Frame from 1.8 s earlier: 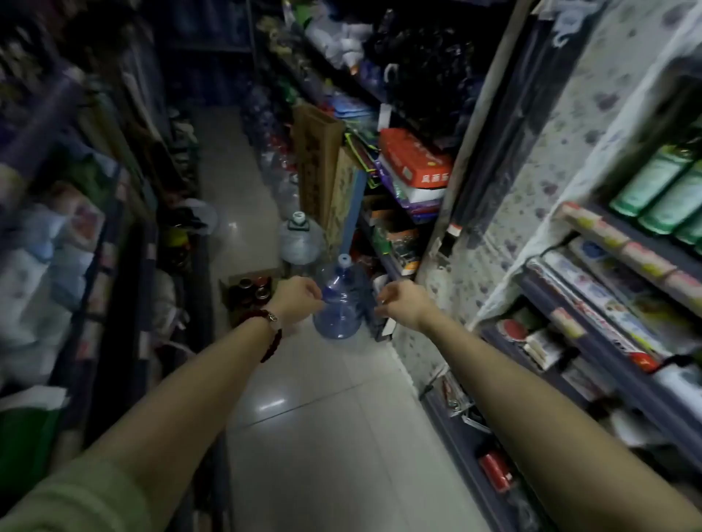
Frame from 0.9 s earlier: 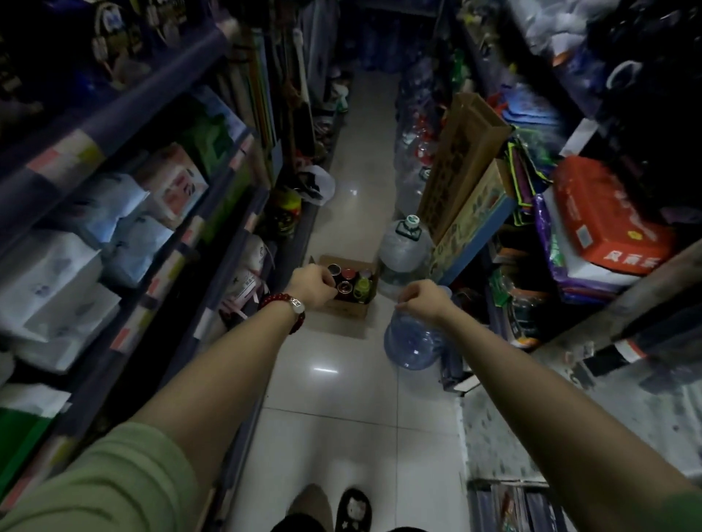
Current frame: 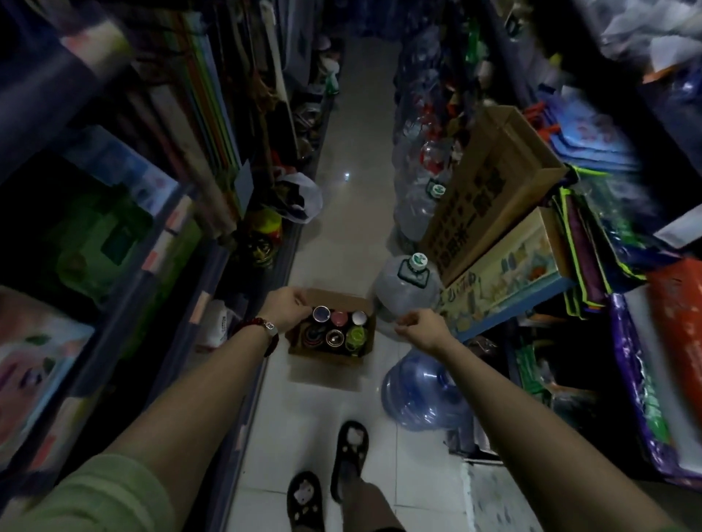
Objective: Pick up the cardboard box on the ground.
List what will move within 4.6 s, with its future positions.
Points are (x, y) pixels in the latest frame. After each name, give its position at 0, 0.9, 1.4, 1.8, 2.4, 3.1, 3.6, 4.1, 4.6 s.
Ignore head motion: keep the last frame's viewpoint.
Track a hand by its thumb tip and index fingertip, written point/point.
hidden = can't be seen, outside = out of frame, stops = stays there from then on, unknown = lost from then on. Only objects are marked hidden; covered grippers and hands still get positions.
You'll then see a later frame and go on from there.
open cardboard box: (331, 331) (331, 331) (331, 332) (331, 332) (338, 314) (397, 266) (423, 306) (444, 421) outside
clear bottle with black and orange lid: (313, 337) (313, 337) (313, 337) (312, 335) (310, 315) (363, 259) (394, 278) (431, 373) outside
green sports bottle: (355, 338) (355, 338) (355, 338) (354, 336) (366, 316) (438, 283) (444, 343) (441, 479) outside
dark navy thermos: (321, 315) (321, 315) (321, 315) (322, 315) (324, 290) (389, 232) (434, 270) (479, 395) outside
clear glass bottle with silver lid: (359, 318) (359, 318) (359, 318) (358, 318) (372, 293) (456, 256) (483, 330) (493, 500) outside
left hand: (312, 308)/(308, 306) (308, 315)/(299, 315) (301, 316)/(298, 315) (294, 310)/(295, 318) (290, 285)/(287, 300) (345, 210)/(336, 226) (405, 237)/(388, 246) (473, 338)/(447, 335) outside
right hand: (397, 328)/(402, 334) (368, 315)/(376, 319) (370, 320)/(377, 323) (372, 322)/(369, 332) (391, 296)/(390, 311) (485, 263)/(478, 285) (506, 358)/(481, 372) outside outside

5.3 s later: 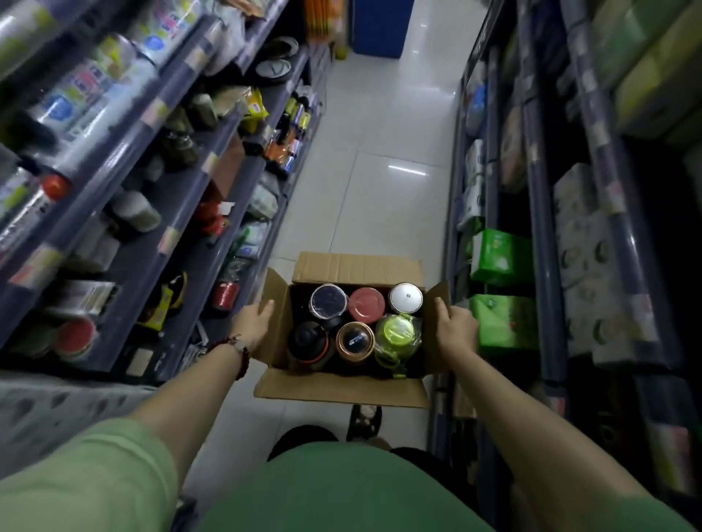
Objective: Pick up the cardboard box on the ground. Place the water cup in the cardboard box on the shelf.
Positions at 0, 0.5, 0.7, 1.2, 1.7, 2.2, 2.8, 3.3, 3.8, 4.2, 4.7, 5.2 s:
open cardboard box: (351, 330) (367, 231) (367, 195) (376, 141) (347, 118) (312, 117) (311, 166) (332, 241) (342, 319) (342, 366) (344, 405) (344, 407)
clear bottle with black and orange lid: (309, 344) (331, 240) (334, 199) (350, 150) (327, 132) (310, 133) (332, 182) (365, 252) (375, 319) (368, 365) (366, 402) (363, 405)
green sports bottle: (397, 339) (406, 239) (404, 202) (410, 144) (375, 115) (330, 107) (305, 151) (308, 223) (310, 306) (315, 356) (318, 399) (313, 401)
dark navy thermos: (328, 302) (350, 198) (352, 158) (361, 107) (326, 90) (290, 95) (299, 159) (332, 250) (353, 338) (352, 383) (355, 420) (355, 426)
clear glass bottle with silver lid: (406, 298) (415, 200) (415, 163) (413, 106) (368, 78) (311, 77) (274, 134) (277, 225) (290, 327) (303, 377) (310, 419) (309, 423)
left hand: (272, 299)/(270, 312) (305, 192)/(302, 213) (310, 151)/(306, 173) (321, 111)/(320, 130) (292, 105)/(293, 124) (267, 128)/(276, 148) (307, 195)/(321, 211) (368, 288)/(373, 288) (396, 351)/(397, 349) (386, 393)/(386, 386) (386, 429)/(386, 425) (388, 432)/(397, 444)
right hand: (439, 299)/(439, 320) (442, 199)/(439, 219) (443, 163)/(440, 187) (438, 99)/(440, 114) (387, 63)/(393, 83) (324, 52)/(337, 64) (272, 98)/(285, 109) (262, 197)/(279, 192) (269, 310)/(280, 295) (284, 369)/(292, 354) (293, 413)/(296, 400) (295, 418)/(292, 413)

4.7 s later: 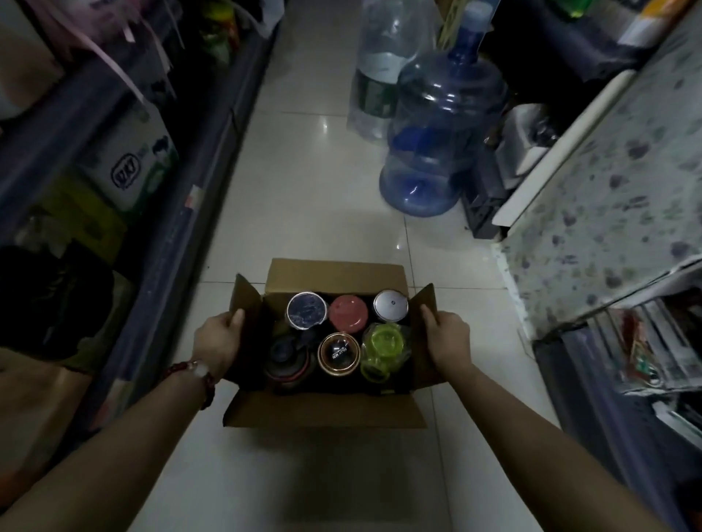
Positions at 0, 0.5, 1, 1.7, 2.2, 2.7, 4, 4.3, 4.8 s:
clear bottle with black and orange lid: (286, 360) (292, 356) (299, 357) (296, 345) (294, 325) (354, 62) hidden hidden hidden
green sports bottle: (383, 350) (392, 344) (382, 349) (393, 340) (389, 319) outside hidden hidden hidden
left hand: (241, 308)/(243, 324) (237, 307)/(221, 294) (309, 332)/(300, 308) (308, 342)/(302, 321) (308, 309)/(298, 288) outside unknown
right hand: (425, 305)/(426, 333) (417, 300)/(424, 313) (371, 320)/(387, 295) (371, 334)/(402, 315) (367, 309)/(397, 281) outside unknown

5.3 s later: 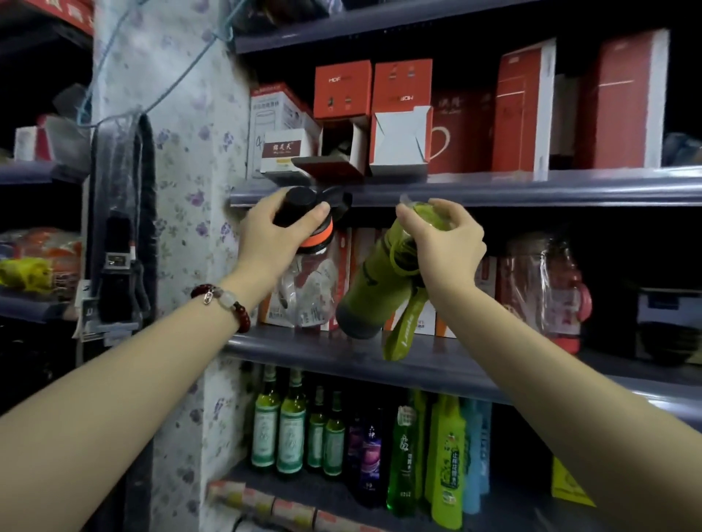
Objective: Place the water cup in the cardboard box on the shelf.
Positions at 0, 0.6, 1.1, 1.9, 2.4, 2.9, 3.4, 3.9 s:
clear bottle with black and orange lid: (307, 265) (353, 282) (346, 279) (338, 280) (342, 278) (324, 283) (317, 281) (318, 281)
green sports bottle: (386, 280) (411, 282) (398, 278) (390, 277) (393, 279) (370, 278) (363, 277) (363, 274)
left hand: (328, 204)/(319, 195) (390, 227)/(385, 220) (379, 215)/(376, 215) (366, 250)/(347, 227) (357, 283)/(334, 241) (336, 265)/(311, 258) (335, 289)/(299, 251) (324, 322)/(300, 283)
right hand: (403, 202)/(427, 198) (417, 209)/(434, 215) (391, 213)/(418, 199) (372, 265)/(404, 245) (371, 274)/(407, 258) (348, 276)/(380, 258) (341, 282)/(381, 259) (339, 301)/(382, 292)

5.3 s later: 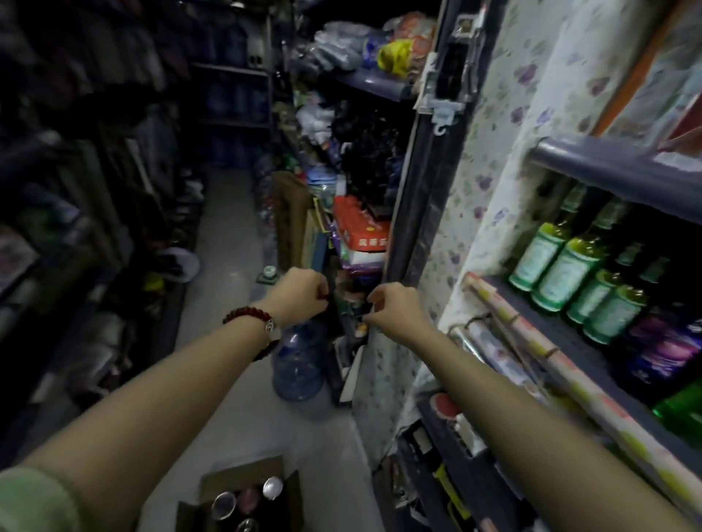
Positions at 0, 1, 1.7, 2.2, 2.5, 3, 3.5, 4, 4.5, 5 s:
dark navy thermos: (224, 506) (224, 506) (226, 508) (222, 510) (218, 513) (217, 490) (245, 433) (314, 332) (389, 265) (534, 247)
clear glass bottle with silver lid: (272, 488) (272, 488) (267, 490) (268, 492) (269, 491) (272, 483) (292, 429) (354, 335) (435, 278) (580, 288)
left hand: (325, 300)/(323, 300) (209, 509)/(206, 500) (234, 500)/(232, 484) (232, 518)/(229, 489) (230, 515)/(221, 489) (232, 492)/(214, 467) (264, 424)/(248, 395) (339, 319)/(322, 280) (428, 247)/(412, 218) (602, 218)/(581, 179)
right hand: (363, 318)/(368, 306) (271, 494)/(279, 483) (261, 486)/(267, 474) (259, 494)/(271, 471) (261, 497)/(272, 472) (264, 483)/(281, 457) (286, 418)/(300, 397) (346, 316)/(368, 292) (444, 236)/(484, 218) (618, 192)/(672, 192)

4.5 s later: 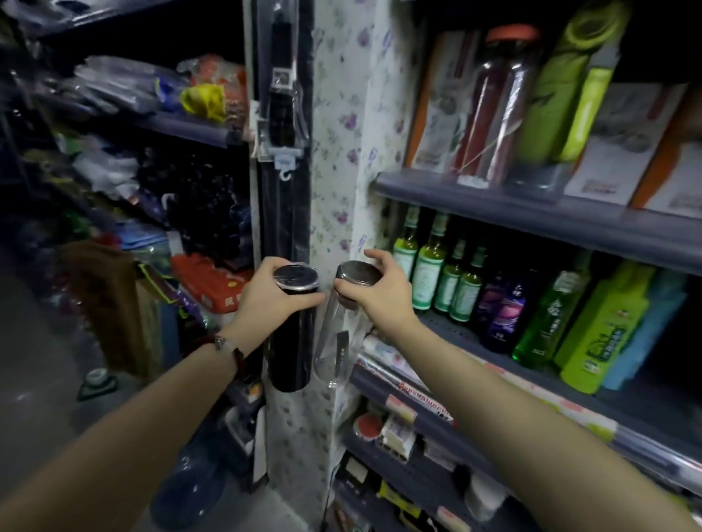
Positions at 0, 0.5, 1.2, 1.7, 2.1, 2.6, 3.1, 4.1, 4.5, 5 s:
dark navy thermos: (292, 329) (420, 274) (600, 163) outside outside outside (668, 116) stops
clear glass bottle with silver lid: (343, 326) (469, 297) (692, 181) outside outside outside outside outside stops
left hand: (325, 298)/(297, 272) (461, 240)/(432, 210) outside/(661, 40) outside outside outside outside/(635, 89) (637, 176)/(598, 156) (619, 185)/(619, 185) (440, 259)/(439, 263)
right hand: (338, 283)/(364, 254) (465, 220)/(490, 210) outside outside outside outside outside (686, 186)/outside (691, 205)/outside (487, 271)/(489, 250)

